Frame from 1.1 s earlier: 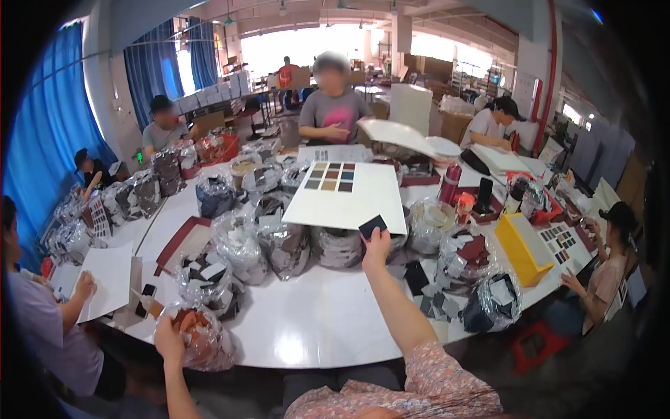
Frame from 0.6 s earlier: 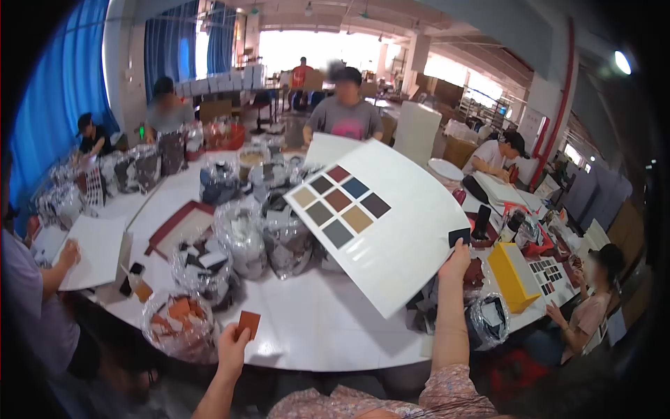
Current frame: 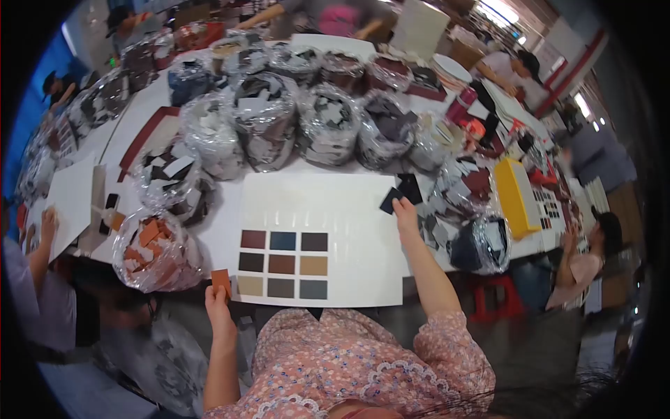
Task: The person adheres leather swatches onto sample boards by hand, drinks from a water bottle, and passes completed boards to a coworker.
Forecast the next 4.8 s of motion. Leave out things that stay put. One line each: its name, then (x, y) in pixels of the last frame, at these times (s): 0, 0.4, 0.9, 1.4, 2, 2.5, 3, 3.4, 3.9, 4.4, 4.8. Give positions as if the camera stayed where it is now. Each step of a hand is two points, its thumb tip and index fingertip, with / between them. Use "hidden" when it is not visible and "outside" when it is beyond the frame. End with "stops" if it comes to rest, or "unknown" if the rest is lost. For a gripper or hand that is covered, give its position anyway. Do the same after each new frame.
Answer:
navy leather swatch: (392, 201) (388, 231) (378, 229) stops
orange leather swatch: (221, 282) (230, 283) (255, 268) (306, 248) (340, 227) stops
maroon leather swatch: hidden hidden hidden hidden hidden hidden hidden hidden hidden (468, 173) (362, 225)
left hand: (220, 286)/(224, 289) (229, 285)/(231, 289) (252, 272)/(251, 269) (302, 247)/(300, 248) (338, 225)/(332, 230) (335, 225)/(328, 230) (338, 226)/(332, 226) (331, 246)/(337, 231) (314, 246)/(316, 236) (179, 165)/(172, 163) (177, 166)/(172, 166)
right hand: (394, 200)/(391, 199) (393, 227)/(396, 228) (383, 226)/(390, 229) (382, 225)/(389, 228) (385, 242)/(389, 237) (348, 253)/(349, 230) (344, 249)/(347, 229) (432, 183)/(435, 182) (473, 180)/(488, 183) (465, 179)/(468, 175) (367, 229)/(372, 230)

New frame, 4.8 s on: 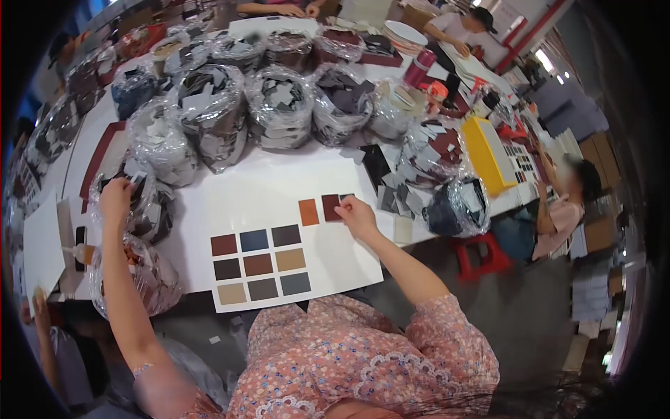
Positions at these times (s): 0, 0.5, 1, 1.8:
dark brown leather swatch: hidden (117, 169) (282, 242) (316, 243)
left hand: (130, 185)/(126, 186) (120, 181)/(117, 175) (278, 240)/(276, 243) (314, 243)/(306, 248)
right hand: (336, 210)/(342, 210) (334, 211)/(341, 212) (333, 210)/(341, 211) (360, 237)/(363, 231)

